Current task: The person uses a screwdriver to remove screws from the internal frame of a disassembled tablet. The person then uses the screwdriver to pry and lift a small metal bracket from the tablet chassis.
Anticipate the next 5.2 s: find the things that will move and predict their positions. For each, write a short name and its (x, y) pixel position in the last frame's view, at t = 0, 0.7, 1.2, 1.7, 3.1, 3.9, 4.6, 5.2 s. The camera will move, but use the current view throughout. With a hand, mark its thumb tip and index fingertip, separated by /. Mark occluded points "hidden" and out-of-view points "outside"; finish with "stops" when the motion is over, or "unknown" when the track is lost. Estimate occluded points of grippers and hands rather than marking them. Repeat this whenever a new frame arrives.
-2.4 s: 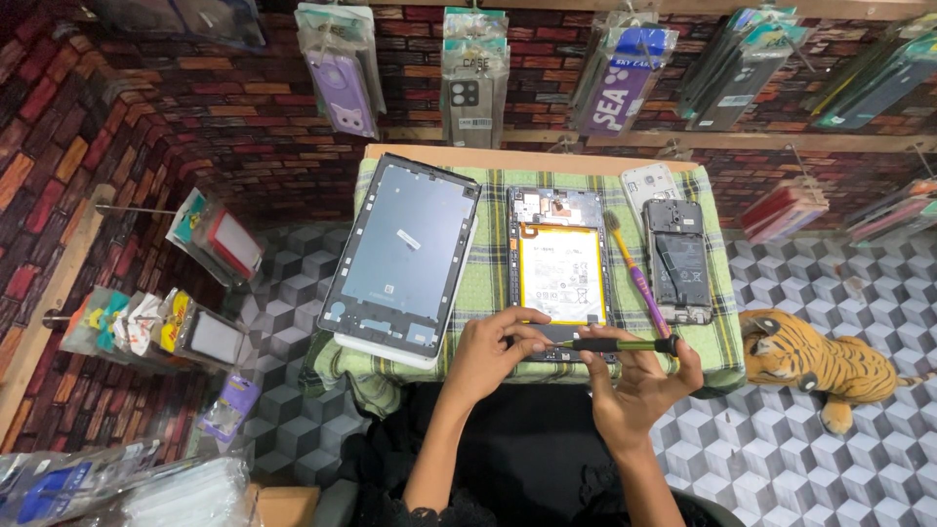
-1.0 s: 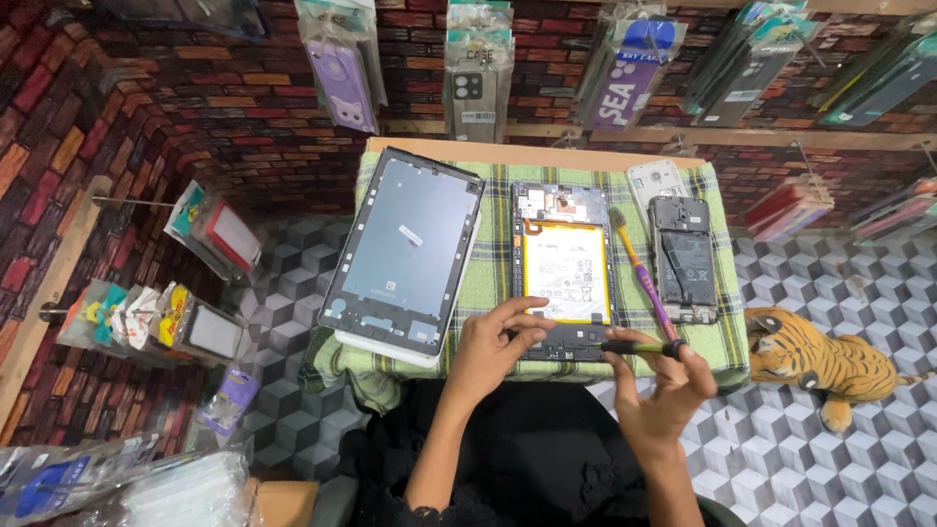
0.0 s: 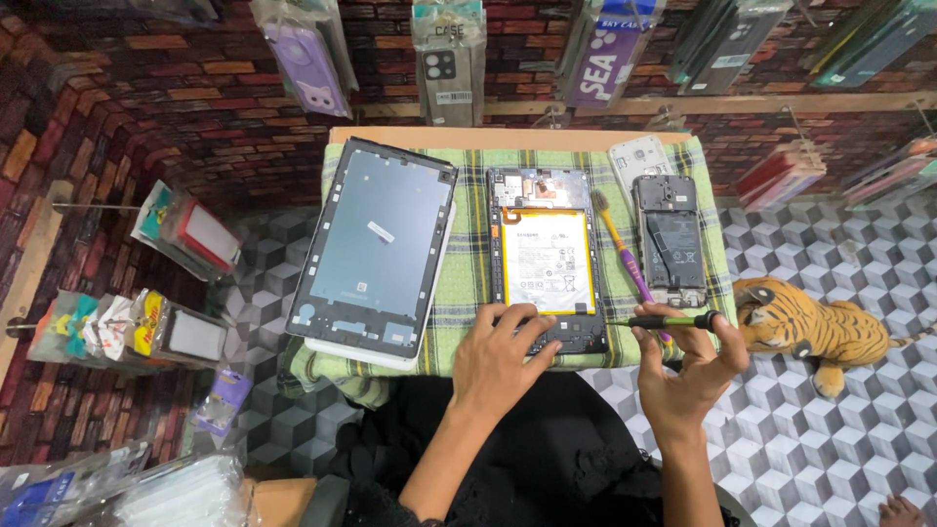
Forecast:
green and black precision screwdriver: (668, 322) (658, 320) (644, 313) (667, 296) (653, 293) (669, 308) (638, 321) (633, 321)
left hand: (555, 346)/(547, 325) (558, 344)/(548, 325) (557, 343)/(549, 322) (545, 325)/(550, 310) (539, 303)/(532, 297) (542, 300)/(536, 269) (545, 302)/(536, 243) (550, 308)/(547, 252)
right hand: (639, 327)/(705, 317) (633, 326)/(691, 313) (632, 316)/(679, 296) (633, 311)/(699, 286) (636, 302)/(689, 281) (641, 312)/(710, 297) (603, 315)/(682, 322) (598, 316)/(677, 326)

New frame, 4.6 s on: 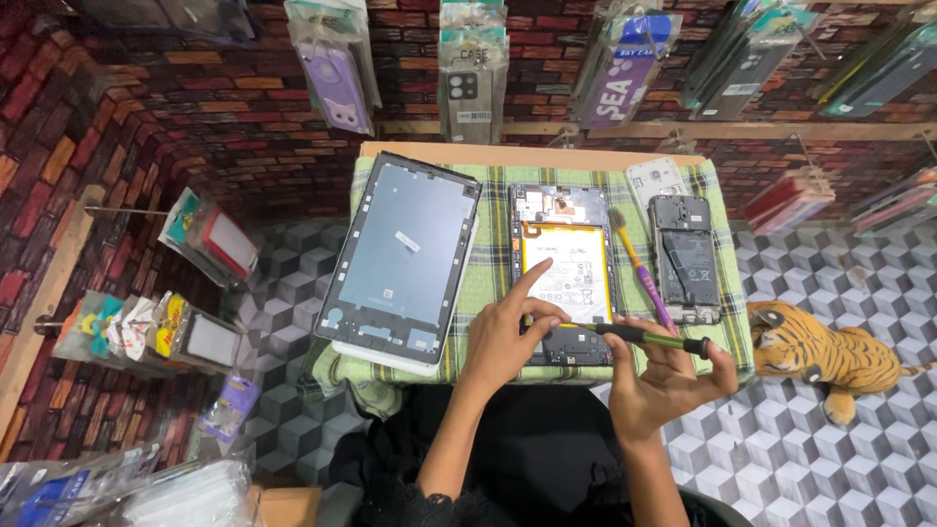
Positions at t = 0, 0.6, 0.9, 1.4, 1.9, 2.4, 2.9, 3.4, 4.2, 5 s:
green and black precision screwdriver: (649, 338) (644, 339) (646, 343) (646, 344) (635, 349) (628, 337) (624, 337) (599, 311) (594, 302) (580, 299)
left hand: (556, 318)/(548, 259) (561, 323)/(559, 268) (562, 325)/(561, 270) (562, 326)/(562, 272) (562, 326)/(564, 275) (557, 312)/(558, 274) (561, 311)/(559, 273) (526, 312)/(530, 293) (432, 335)/(425, 333) (538, 289)/(536, 277)
right hand: (614, 332)/(693, 340) (609, 333)/(688, 345) (611, 334)/(695, 349) (611, 336)/(693, 349) (610, 342)/(681, 356) (600, 338)/(667, 335) (599, 339)/(661, 330) (593, 322)/(626, 300) (579, 307)/(627, 283) (572, 311)/(611, 281)

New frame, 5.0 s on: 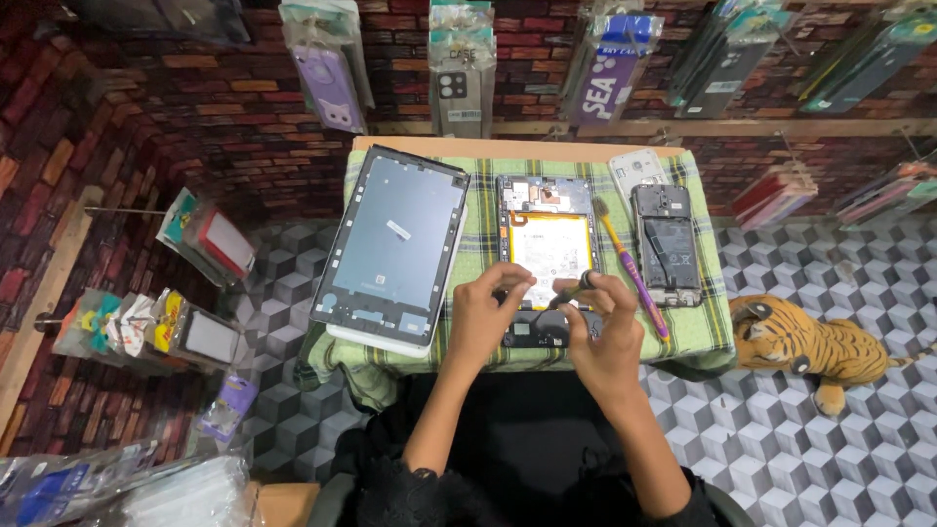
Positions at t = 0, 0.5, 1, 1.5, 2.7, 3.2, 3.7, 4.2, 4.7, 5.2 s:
green and black precision screwdriver: (571, 291) (579, 290) (579, 289) (572, 298) (585, 304) (628, 298) (632, 299) (638, 301) (640, 304) (640, 309)
left hand: (530, 283)/(528, 271) (517, 285)/(515, 266) (528, 292)/(520, 266) (524, 288)/(521, 262) (530, 287)/(523, 263) (538, 298)/(539, 274) (543, 301)/(544, 275) stops
right hand: (563, 304)/(600, 272) (559, 300)/(605, 274) (567, 304)/(607, 269) (555, 307)/(603, 282) (559, 315)/(616, 294) (598, 303)/(681, 288) (602, 303)/(680, 295) (610, 304)/(693, 299) (612, 305)/(696, 303) (610, 309)/(694, 310)

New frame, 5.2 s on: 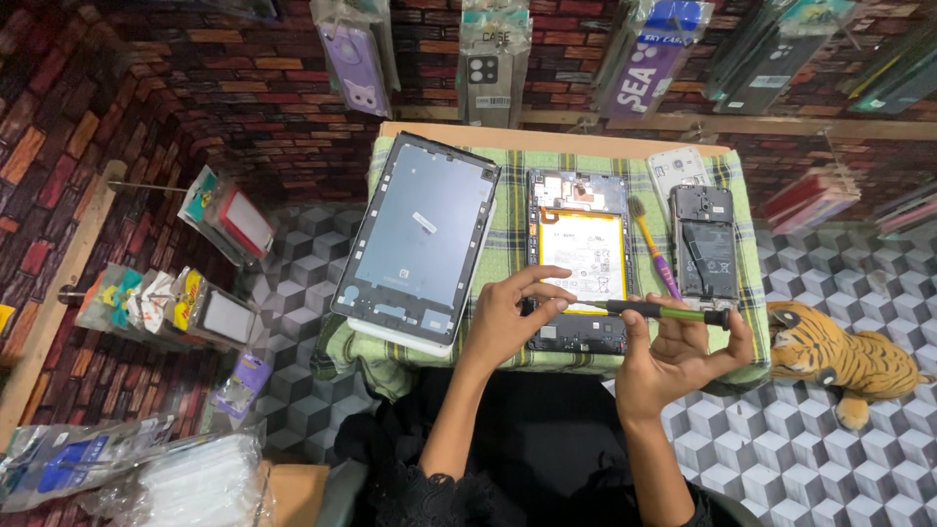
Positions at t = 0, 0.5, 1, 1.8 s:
green and black precision screwdriver: (663, 312) (657, 317) (655, 318) (608, 318)
left hand: (565, 301)/(568, 274) (565, 300)/(568, 271) (564, 300)/(568, 273) (549, 283)/(547, 257)
right hand: (631, 310)/(721, 317) (626, 312)/(716, 323) (624, 314)/(711, 324) (587, 323)/(651, 310)

